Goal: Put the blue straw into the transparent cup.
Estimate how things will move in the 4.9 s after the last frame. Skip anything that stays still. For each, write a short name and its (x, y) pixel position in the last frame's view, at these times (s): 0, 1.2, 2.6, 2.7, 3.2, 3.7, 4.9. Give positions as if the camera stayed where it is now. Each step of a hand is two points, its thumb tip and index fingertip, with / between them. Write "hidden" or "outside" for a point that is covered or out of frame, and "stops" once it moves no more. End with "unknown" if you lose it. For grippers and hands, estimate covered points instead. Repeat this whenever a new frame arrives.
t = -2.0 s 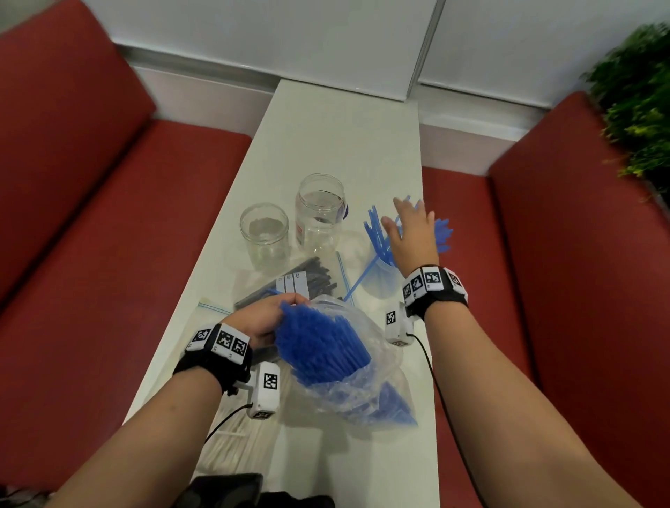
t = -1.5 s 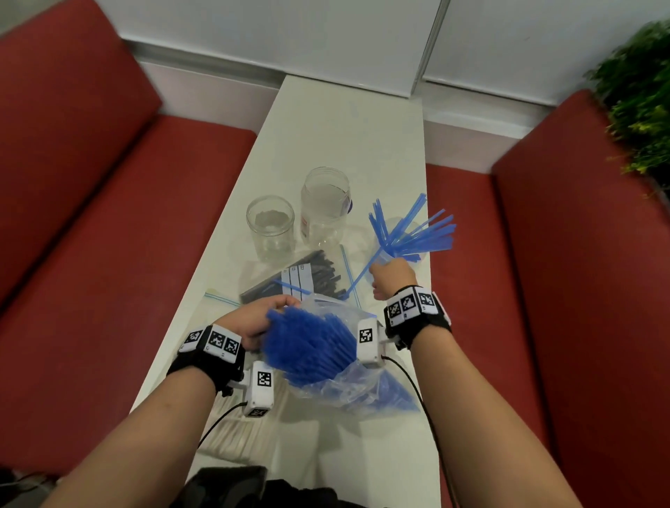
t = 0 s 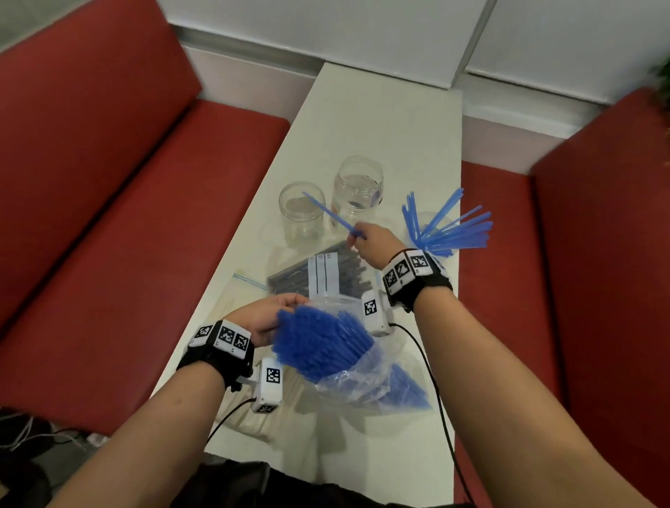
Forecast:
clear plastic bag of blue straws: (345, 356) (360, 337) (374, 344) (373, 343) (375, 340) (375, 341) (365, 336)
single blue straw: (333, 215) (375, 252) (532, 104) (513, 133) hidden hidden hidden
bunch of blue straws: hidden hidden (474, 182) (464, 193) (440, 225) (440, 225) hidden
left hand: (310, 316)/(312, 312) (340, 298)/(345, 295) (344, 293)/(345, 295) (342, 291)/(346, 296) (341, 291)/(346, 294) (342, 291)/(346, 294) (344, 289)/(352, 293)
right hand: (360, 240)/(351, 246) (373, 287)/(373, 293) (451, 141)/(463, 162) (441, 167)/(458, 179) (467, 151)/(470, 138) (481, 161)/(480, 156) (385, 335)/(388, 326)

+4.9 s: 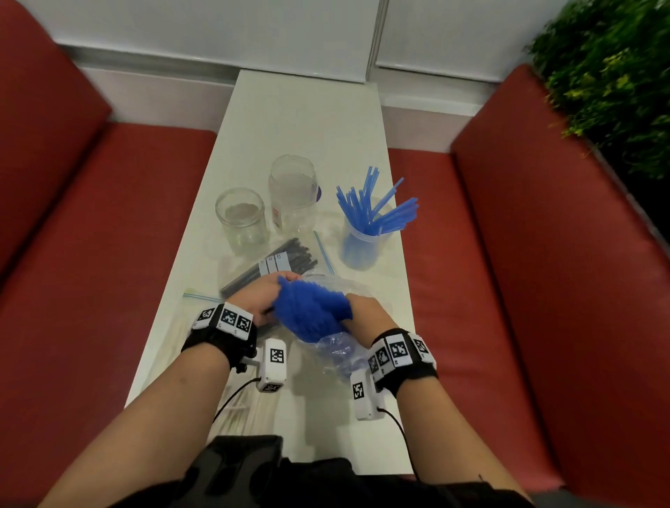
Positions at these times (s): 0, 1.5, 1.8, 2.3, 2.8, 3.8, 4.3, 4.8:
bunch of blue straws: hidden (363, 231) (474, 62) (402, 170) (375, 202) hidden hidden hidden
right hand: (342, 317)/(344, 308) (335, 201)/(345, 211) outside/(473, 5) (389, 128)/(395, 141) (379, 148)/(379, 140) (336, 237)/(327, 238) (334, 335)/(339, 312) (321, 309)/(327, 289)

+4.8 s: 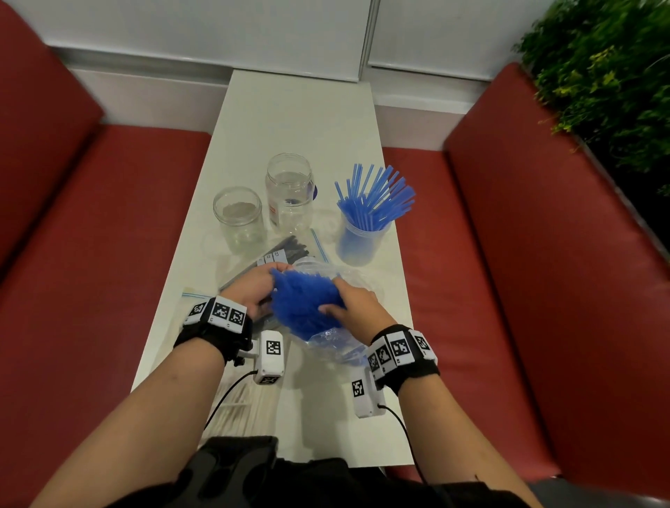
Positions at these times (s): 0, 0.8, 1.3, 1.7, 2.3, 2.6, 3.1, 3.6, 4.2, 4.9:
bunch of blue straws: hidden (342, 268) (455, 80) (403, 148) (378, 185) hidden hidden hidden hidden hidden
right hand: (321, 304)/(326, 285) (315, 259)/(326, 253) (430, 31)/(456, 45) (389, 107)/(403, 116) (390, 116)/(386, 109) (362, 185)/(359, 180) (382, 171)/(395, 169) (330, 195)/(338, 170) (328, 311)/(336, 304) (327, 272)/(327, 266)

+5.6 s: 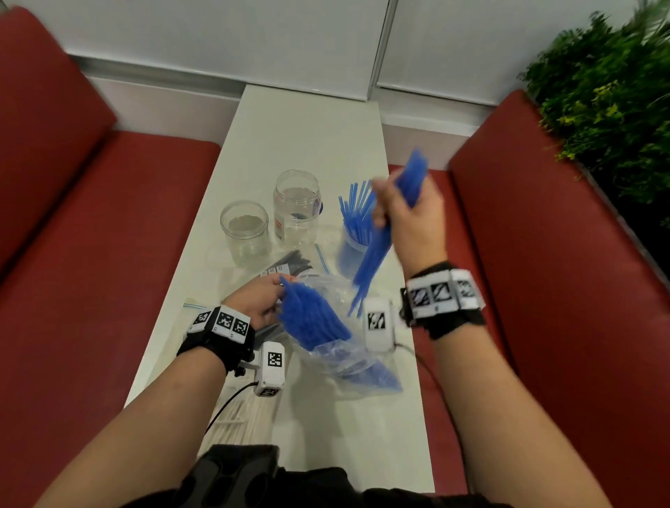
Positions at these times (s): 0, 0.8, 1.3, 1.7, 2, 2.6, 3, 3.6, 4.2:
bunch of blue straws: (388, 230) (387, 180) hidden hidden hidden hidden hidden hidden hidden
bunch of blue straws: hidden hidden hidden hidden hidden hidden hidden (357, 285) (407, 197)
left hand: (293, 292)/(303, 292) (294, 287)/(298, 287) (295, 286)/(298, 286) (296, 286)/(298, 287) (296, 289)/(301, 289) (298, 289)/(309, 278) stops
right hand: (374, 183)/(388, 187) (376, 148)/(388, 153) (364, 162)/(367, 154) (378, 164)/(400, 150) (392, 180)/(407, 165) (330, 335)/(335, 310) (339, 320)/(342, 316) (346, 278)/(348, 264) (388, 149)/(396, 161)

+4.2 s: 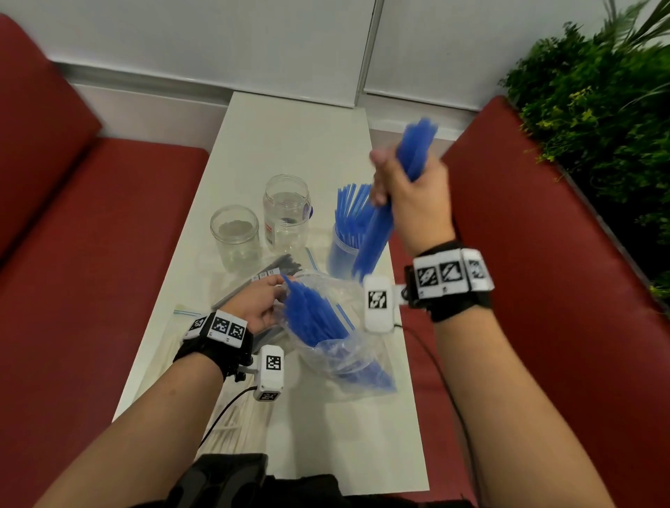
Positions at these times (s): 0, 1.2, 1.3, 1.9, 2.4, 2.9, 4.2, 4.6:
bunch of blue straws: hidden hidden hidden hidden hidden (347, 297) (359, 277) (427, 143)
left hand: (287, 296)/(300, 284) (287, 287)/(300, 286) (287, 287)/(299, 285) (289, 288)/(300, 285) (292, 286)/(302, 286) (301, 277)/(315, 295) (303, 278)/(312, 294) (302, 274)/(311, 287)
right hand: (374, 152)/(382, 164) (347, 162)/(349, 147) (338, 193)/(349, 174) (342, 189)/(354, 175) (312, 338)/(326, 317) (334, 294)/(335, 282) (334, 255)/(346, 263) (410, 93)/(417, 110)

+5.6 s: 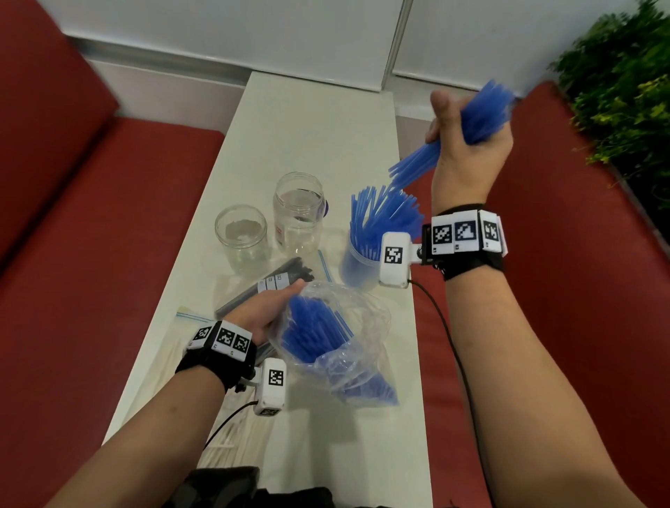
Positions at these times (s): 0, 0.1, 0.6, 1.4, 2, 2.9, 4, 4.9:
bunch of blue straws: (452, 136) (435, 165) (427, 176) hidden hidden hidden hidden hidden
bunch of blue straws: hidden hidden hidden hidden hidden hidden (336, 309) (453, 203)
right hand: (435, 96)/(445, 117) (421, 123)/(430, 143) (413, 123)/(422, 150) (378, 165)/(373, 165) (380, 170)/(402, 150) (318, 307)/(320, 275) (315, 294)/(310, 293) (516, 63)/(479, 138)

